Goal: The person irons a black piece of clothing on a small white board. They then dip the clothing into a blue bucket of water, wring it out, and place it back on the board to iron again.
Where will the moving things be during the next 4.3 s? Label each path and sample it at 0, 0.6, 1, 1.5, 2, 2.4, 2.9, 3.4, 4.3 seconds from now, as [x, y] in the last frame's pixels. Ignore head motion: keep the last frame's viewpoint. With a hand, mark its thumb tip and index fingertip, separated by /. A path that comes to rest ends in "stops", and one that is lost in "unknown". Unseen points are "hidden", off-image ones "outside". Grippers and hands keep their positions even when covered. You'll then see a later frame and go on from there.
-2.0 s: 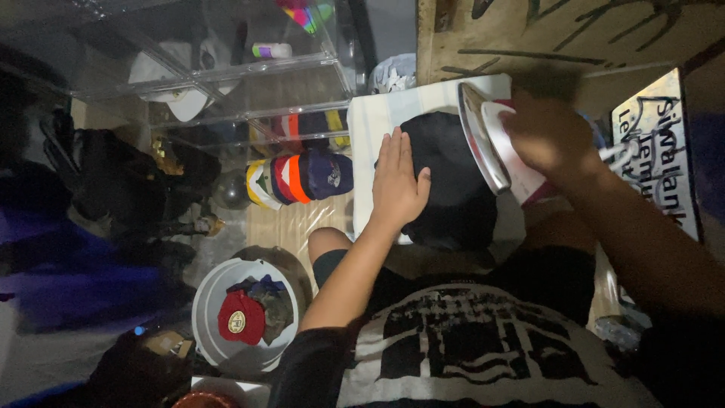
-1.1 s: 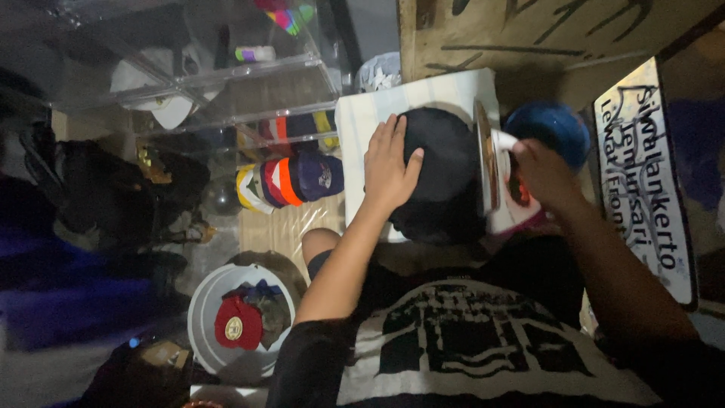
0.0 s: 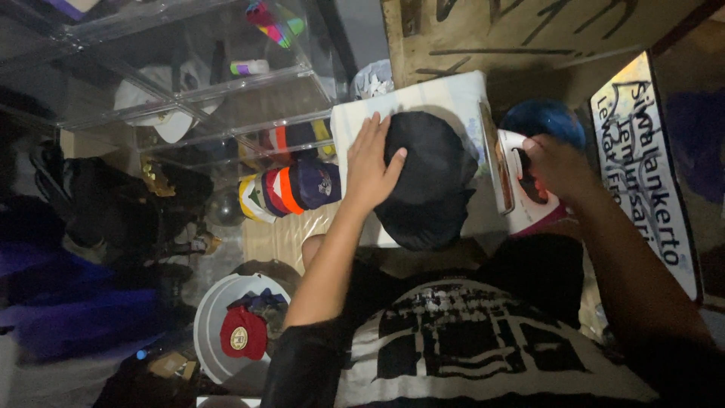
white and pink clothes iron: [519, 173] [484, 165] [482, 153] [482, 152] [471, 131] [449, 125] [460, 113] [489, 150] [484, 170]
right hand: [527, 139]/[526, 143] [483, 148]/[498, 142] [484, 136]/[500, 134] [475, 125]/[497, 133] [457, 104]/[474, 100] [435, 96]/[450, 99] [448, 91]/[465, 97] [500, 121]/[496, 131] [504, 143]/[498, 150]

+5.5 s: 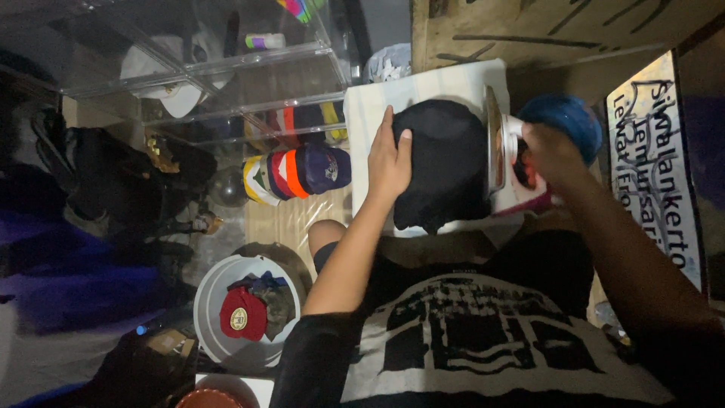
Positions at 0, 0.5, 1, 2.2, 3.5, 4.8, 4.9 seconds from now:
white and pink clothes iron: [513, 159] [504, 127] [491, 143] [483, 145] [483, 128] [484, 130] [473, 124]
left hand: [406, 130]/[390, 106] [425, 155]/[382, 129] [460, 198]/[405, 129] [375, 146]/[384, 155] stops
right hand: [530, 134]/[526, 142] [511, 94]/[510, 100] [474, 89]/[487, 94] [470, 93]/[488, 87] [476, 98]/[494, 98] [479, 98]/[488, 113] [471, 91]/[480, 107]

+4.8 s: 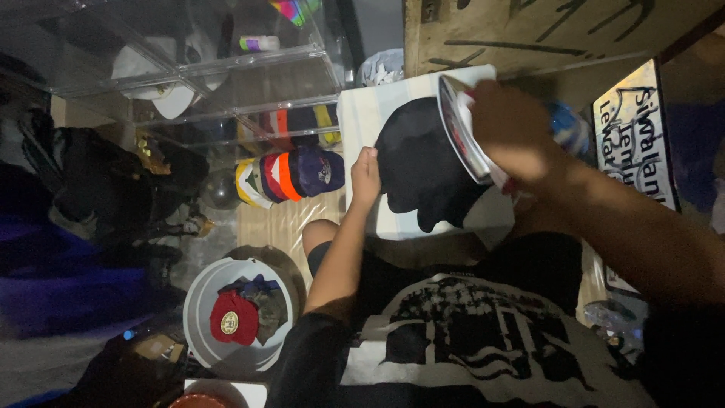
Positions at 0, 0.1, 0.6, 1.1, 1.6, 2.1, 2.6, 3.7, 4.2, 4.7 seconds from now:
white and pink clothes iron: [476, 130] [465, 124] [454, 128] [457, 135] [452, 127] [447, 128] [442, 130] [410, 109] [408, 103] [427, 102]
right hand: [470, 99]/[479, 114] [462, 92]/[471, 108] [456, 105]/[469, 106] [458, 98]/[468, 111] [446, 95]/[458, 98] [433, 90]/[443, 96] [419, 87]/[424, 91] [400, 77]/[398, 72] [393, 82]/[393, 61] [417, 62]/[425, 54]

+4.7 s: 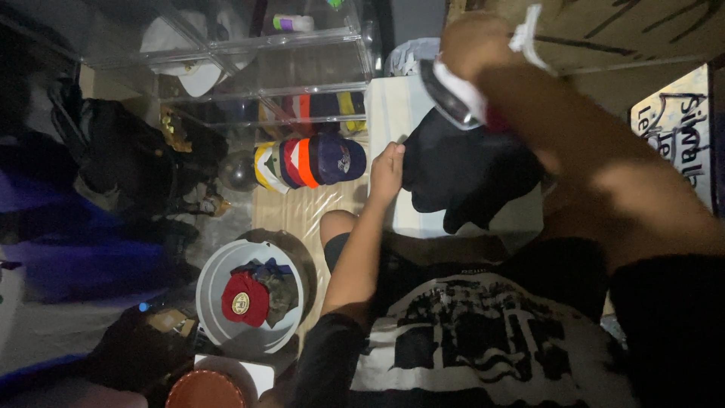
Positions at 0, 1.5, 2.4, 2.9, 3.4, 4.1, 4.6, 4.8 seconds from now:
white and pink clothes iron: [464, 93] [533, 146] [501, 160] [505, 154] [514, 145] [483, 170] [488, 165] [500, 158]
left hand: [401, 147]/[398, 159] [401, 149]/[399, 163] [403, 150]/[405, 164] [401, 149]/[409, 161] stops
right hand: [459, 49]/[467, 41] [534, 133]/[542, 125] [505, 150]/[535, 141] [501, 156]/[514, 143] [505, 146]/[532, 136] [483, 162]/[507, 160] [471, 170]/[497, 162] [486, 163]/[511, 157]

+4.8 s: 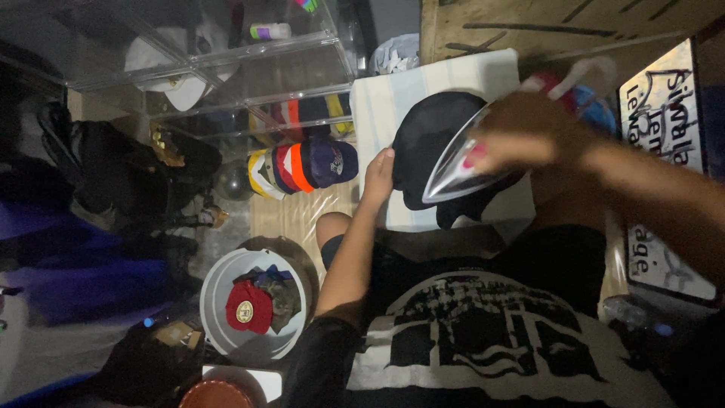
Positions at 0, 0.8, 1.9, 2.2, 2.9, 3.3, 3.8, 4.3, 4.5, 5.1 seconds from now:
white and pink clothes iron: [483, 153] [513, 130] [567, 144] [576, 135] [521, 158] [521, 161] [514, 177] [515, 155] [511, 164] [518, 139]
black cap: [447, 155] [453, 155] [451, 154] [458, 156] [451, 157] [450, 148] [447, 147] [448, 141] [450, 141] [439, 141]
left hand: [387, 149]/[399, 159] [386, 151]/[397, 161] [378, 155]/[379, 154] [388, 145]/[380, 118] [405, 147]/[389, 113] [409, 146]/[390, 114] [407, 147]/[385, 120] [396, 130]/[388, 103] [399, 136]/[402, 107] [423, 179]/[379, 151]
right hand: [469, 159]/[494, 152] [493, 127]/[524, 119] [551, 124]/[588, 123] [588, 127]/[596, 100] [539, 131]/[536, 134] [539, 138]/[540, 139] [537, 149]/[538, 151] [533, 130]/[533, 130] [535, 136]/[533, 138] [537, 117]/[539, 110]

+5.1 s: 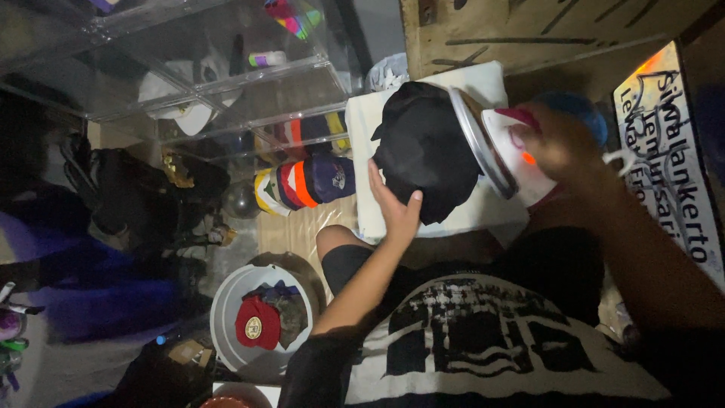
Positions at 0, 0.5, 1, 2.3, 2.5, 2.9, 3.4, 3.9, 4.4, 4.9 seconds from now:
white and pink clothes iron: [504, 145] [461, 152] [460, 153] [459, 156] [484, 129] [468, 156] [463, 163] [468, 166] [468, 156] [473, 164]
left hand: [414, 188]/[372, 164] [442, 203]/[372, 160] stops
right hand: [519, 123]/[521, 116] [458, 142]/[476, 139] [451, 153]/[473, 150] [450, 163]/[469, 152] [471, 128]/[493, 112] [476, 139]/[500, 128] [473, 138]/[498, 134] [466, 136]/[486, 135] [467, 124]/[498, 128] [469, 158]/[492, 146]

